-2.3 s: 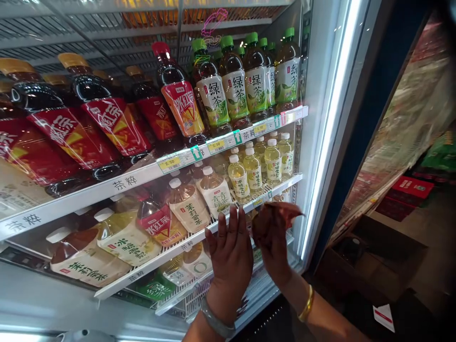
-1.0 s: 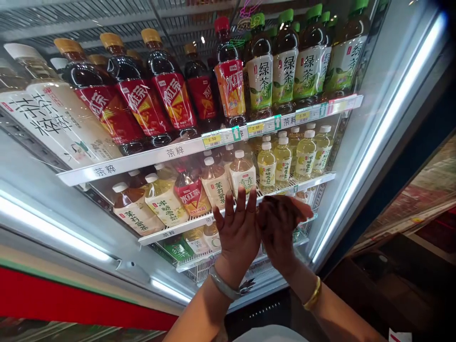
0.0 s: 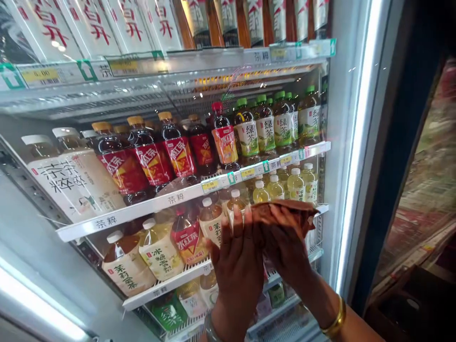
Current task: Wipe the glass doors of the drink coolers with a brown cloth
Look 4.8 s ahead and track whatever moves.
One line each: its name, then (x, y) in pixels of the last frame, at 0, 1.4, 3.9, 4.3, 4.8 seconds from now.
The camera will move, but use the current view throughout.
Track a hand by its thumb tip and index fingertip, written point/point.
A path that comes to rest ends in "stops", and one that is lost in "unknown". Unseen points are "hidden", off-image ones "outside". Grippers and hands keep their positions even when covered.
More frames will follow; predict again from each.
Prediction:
brown cloth: (286, 219) (315, 185) (334, 154) (328, 141) (302, 152)
left hand: (253, 243)/(253, 222) (280, 199)/(283, 169) (281, 166)/(283, 129) (262, 161)/(261, 123) (257, 164)/(255, 129)
right hand: (267, 244)/(263, 225) (293, 200)/(299, 175) (305, 168)/(315, 137) (296, 159)/(301, 126) (281, 172)/(275, 146)

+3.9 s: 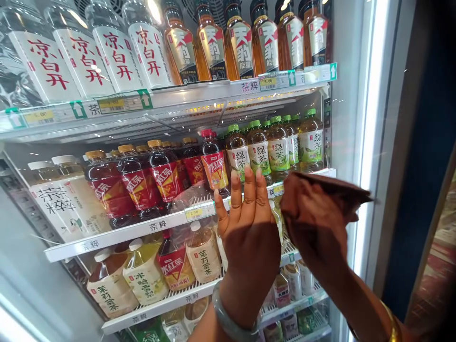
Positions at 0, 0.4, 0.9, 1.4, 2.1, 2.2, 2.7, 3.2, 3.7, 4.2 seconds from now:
brown cloth: (321, 204) (310, 193) (279, 202) (271, 179) (299, 191) (297, 173) (307, 153) (336, 147) (333, 150) (334, 179)
left hand: (259, 211)/(258, 174) (237, 205)/(233, 168) (231, 208)/(228, 173) (224, 200)/(219, 163) (255, 191)/(258, 147) (255, 191)/(255, 150) (254, 187)/(242, 148) (254, 185)/(244, 147) (257, 186)/(252, 148) (280, 188)/(284, 153)
right hand: (291, 212)/(297, 183) (277, 205)/(278, 173) (258, 219)/(248, 194) (253, 208)/(239, 179) (275, 204)/(283, 169) (277, 198)/(279, 164) (283, 181)/(288, 141) (299, 173)/(318, 129) (290, 176)/(300, 135) (298, 194)/(307, 160)

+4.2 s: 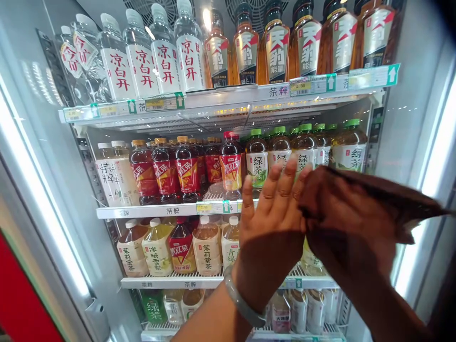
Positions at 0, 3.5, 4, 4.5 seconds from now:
brown cloth: (360, 207) hidden (392, 237) (345, 239)
left hand: (291, 203)/(301, 166) (336, 234)/(344, 195) (311, 227)/(316, 190) (285, 226)/(287, 191)

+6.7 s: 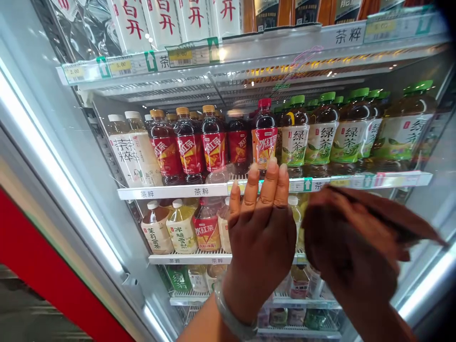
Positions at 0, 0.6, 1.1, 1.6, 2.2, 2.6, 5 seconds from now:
brown cloth: (356, 226) (340, 212) (340, 203) (310, 243) (292, 229) (287, 231) (247, 225)
left hand: (281, 213)/(286, 174) (279, 218)/(284, 180) (257, 225)/(263, 190) (256, 230)/(257, 194) (268, 243)/(251, 200) (319, 290)/(301, 223) (245, 252)/(266, 239)
right hand: (309, 229)/(318, 211) (297, 229)/(306, 205) (291, 225)/(298, 200) (284, 266)/(275, 242) (263, 250)/(267, 218) unknown

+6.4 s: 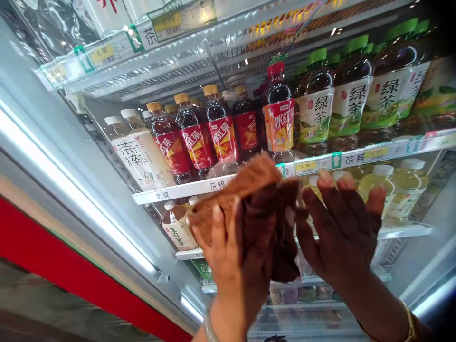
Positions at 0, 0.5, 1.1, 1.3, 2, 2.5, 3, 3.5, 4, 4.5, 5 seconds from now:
brown cloth: (249, 217) (255, 219) (271, 222) (250, 136) (332, 185) (341, 189) (341, 192) (342, 195) (343, 215) (362, 210) (371, 203)
left hand: (262, 237)/(275, 217) (261, 240)/(279, 223) (276, 227)/(301, 208) (275, 187)/(293, 137) (317, 197)/(380, 162) (335, 199)/(398, 167) unknown
right hand: (300, 219)/(311, 191) (284, 230)/(295, 197) (313, 215)/(300, 190) (328, 192)/(321, 164) (384, 164)/(364, 137) (391, 165)/(382, 131) (400, 160)/(387, 130) (409, 157)/(397, 117) (401, 159)/(394, 118) (403, 161)/(404, 117) (419, 162)/(417, 115)

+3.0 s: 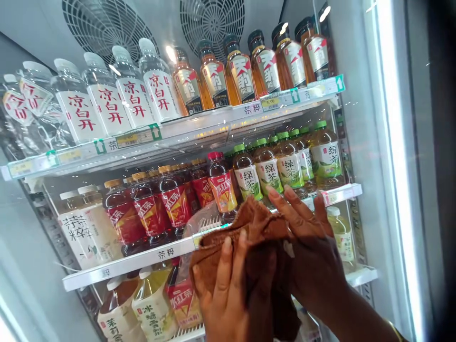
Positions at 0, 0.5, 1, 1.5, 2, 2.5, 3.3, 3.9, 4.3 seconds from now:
brown cloth: (247, 266) (248, 269) (252, 290) (259, 285) (268, 275) (273, 273) (224, 208) (267, 226) (286, 192)
right hand: (274, 238)/(260, 216) (274, 237)/(260, 210) (271, 239)/(260, 209) (275, 238)/(264, 210) (283, 239)/(270, 209) (290, 237)/(278, 208) (297, 219)/(291, 192) (302, 224)/(294, 192) (319, 214)/(312, 182)

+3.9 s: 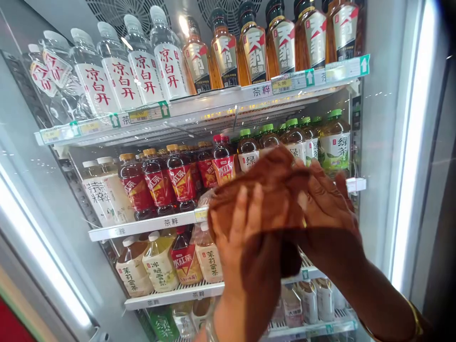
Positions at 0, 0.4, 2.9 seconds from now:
brown cloth: (259, 204) (280, 175) (375, 130)
left hand: (269, 232)/(280, 204) (289, 212)/(304, 179) (399, 178)/(418, 141)
right hand: (292, 206)/(288, 175) (310, 198)/(306, 167) (385, 178)/(403, 137)

